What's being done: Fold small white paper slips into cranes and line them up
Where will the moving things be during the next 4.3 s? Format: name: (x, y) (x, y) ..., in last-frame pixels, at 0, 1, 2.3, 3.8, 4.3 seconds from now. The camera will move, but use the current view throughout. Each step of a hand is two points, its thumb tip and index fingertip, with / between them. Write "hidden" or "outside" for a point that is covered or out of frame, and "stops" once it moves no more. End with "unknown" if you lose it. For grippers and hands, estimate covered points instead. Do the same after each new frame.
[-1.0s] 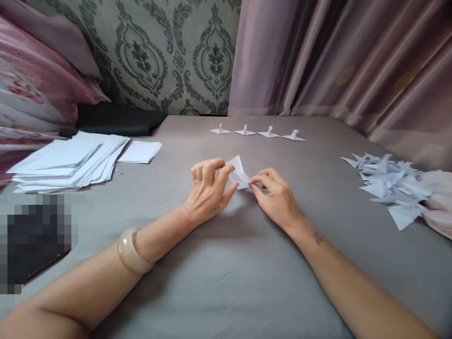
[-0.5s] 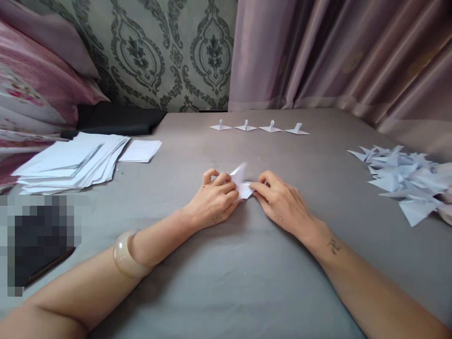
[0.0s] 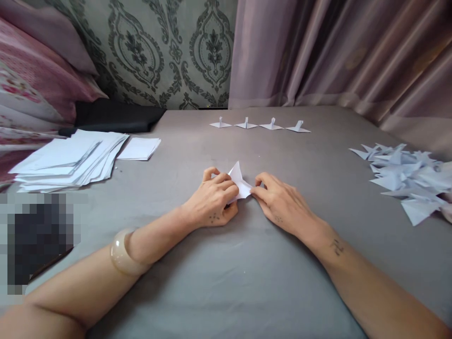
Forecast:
left hand: (236, 199)/(233, 201) (239, 190)/(234, 194) (236, 187)/(237, 177) (244, 204)/(249, 196) (239, 201)/(238, 203)
right hand: (258, 194)/(253, 196) (264, 188)/(260, 188) (256, 198)/(239, 197) (263, 186)/(265, 195) (253, 182)/(255, 189)

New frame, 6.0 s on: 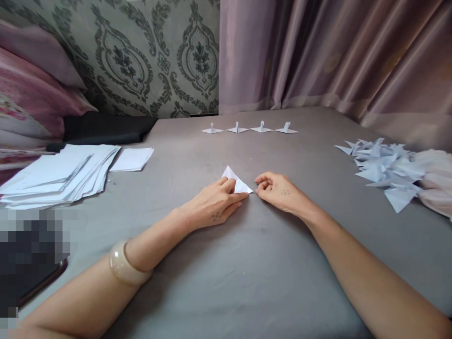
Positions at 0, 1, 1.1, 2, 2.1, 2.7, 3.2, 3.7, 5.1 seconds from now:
white folded paper slip: (236, 183) (232, 174) (234, 177) (237, 181) stops
left hand: (241, 204)/(248, 197) (224, 183)/(229, 167) (226, 187)/(231, 184) (236, 190)/(234, 194) (236, 190)/(235, 192) (221, 189)/(231, 184) (230, 190)/(233, 190) (233, 198)/(237, 197) (239, 201)/(235, 202)
right hand: (260, 191)/(254, 184) (251, 185)/(247, 186) (253, 187)/(247, 189) (252, 191)/(250, 193) (253, 192)/(246, 193) (251, 199)/(235, 197) (250, 199)/(236, 202) (262, 199)/(247, 208) (246, 194)/(247, 192)

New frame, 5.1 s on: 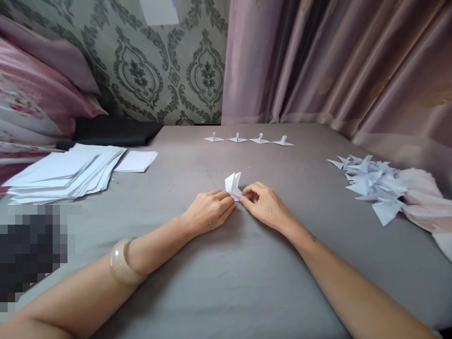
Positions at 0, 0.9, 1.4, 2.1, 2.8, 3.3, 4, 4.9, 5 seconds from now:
white folded paper slip: (233, 186) (227, 183) (232, 187) (237, 185) (236, 196) (233, 203) (231, 200) (231, 204) (231, 204)
left hand: (235, 205)/(231, 206) (218, 174)/(219, 179) (225, 179)/(222, 172) (232, 188)/(233, 183) (234, 191)/(233, 191) (234, 194)/(231, 192) (233, 191)/(229, 191) (235, 194)/(235, 197) (235, 195)/(234, 198)
right hand: (242, 199)/(243, 198) (247, 185)/(252, 183) (245, 186)/(244, 180) (247, 186)/(242, 183) (242, 191)/(238, 192) (242, 197)/(236, 201) (239, 196)/(238, 191) (245, 197)/(241, 198) (245, 198)/(240, 199)

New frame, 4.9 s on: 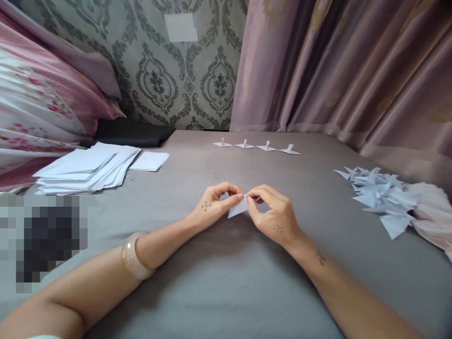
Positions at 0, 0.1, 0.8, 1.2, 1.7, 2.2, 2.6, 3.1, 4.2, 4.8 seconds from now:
white folded paper slip: (239, 205) (239, 205) (238, 205) (241, 198) (244, 191) (245, 200) (242, 189) (246, 194) (250, 211) (243, 191)
left hand: (243, 196)/(242, 199) (243, 197)/(242, 200) (241, 195)/(240, 198) (243, 194)/(243, 195) (242, 192)/(238, 187) (249, 201)/(245, 197) (242, 193)/(236, 192) (246, 195)/(246, 195) (253, 212)/(249, 216) (244, 195)/(242, 194)
right hand: (253, 199)/(248, 201) (252, 200)/(247, 201) (249, 197)/(244, 200) (246, 195)/(245, 192) (246, 193)/(252, 184) (248, 195)/(249, 186) (245, 192)/(247, 186) (246, 193)/(246, 192) (255, 186)/(254, 202) (246, 193)/(244, 192)

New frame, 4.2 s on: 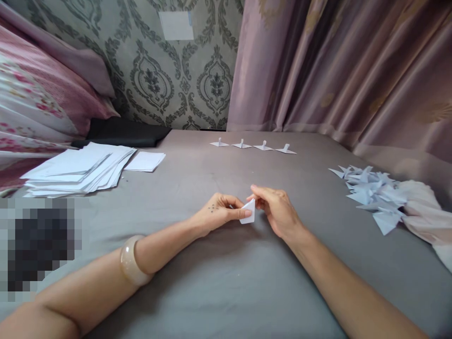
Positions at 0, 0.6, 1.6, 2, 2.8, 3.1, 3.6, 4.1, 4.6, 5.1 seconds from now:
white folded paper slip: (248, 211) (242, 191) (239, 194) (240, 193) (232, 198) stops
left hand: (252, 211)/(247, 215) (242, 195)/(241, 194) (239, 191)/(236, 201) (240, 197)/(236, 199) (219, 200)/(229, 200) (227, 199)/(228, 203) (224, 196)/(228, 198) (224, 200)/(230, 196) (224, 198)/(227, 198) (224, 194)/(224, 198)
right hand: (253, 186)/(253, 202) (244, 192)/(243, 191) (243, 193)/(241, 196) (242, 194)/(241, 195) (246, 202)/(232, 197) (242, 204)/(229, 199) (248, 215)/(231, 212) (241, 201)/(233, 196) (236, 200)/(233, 202) (237, 195)/(236, 200)

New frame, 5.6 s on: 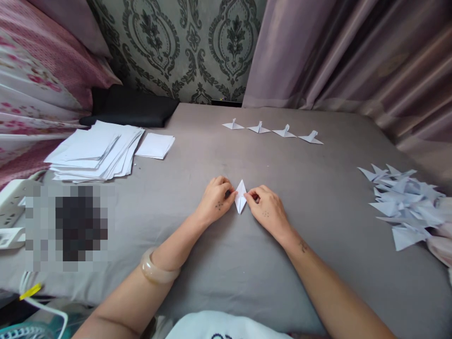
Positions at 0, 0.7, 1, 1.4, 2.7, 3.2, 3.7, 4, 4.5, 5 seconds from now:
white folded paper slip: (241, 197) (241, 198) (241, 196) (241, 197) (242, 195) (250, 186) (254, 193) (250, 196) (242, 201) (243, 202)
left hand: (235, 192)/(235, 195) (237, 198)/(240, 199) (235, 206)/(241, 198) (235, 208)/(240, 199) (239, 191)/(236, 193) (245, 188)/(238, 187) (247, 196)/(246, 186) (242, 190)/(244, 192) (231, 208)/(240, 201) (237, 199)/(237, 200)
right hand: (247, 194)/(247, 198) (248, 200)/(239, 197) (253, 200)/(241, 195) (257, 195)/(242, 184) (259, 197)/(251, 192) (247, 195)/(252, 185) (256, 197)/(252, 194) (258, 197)/(247, 194) (252, 211)/(244, 203) (251, 199)/(247, 202)

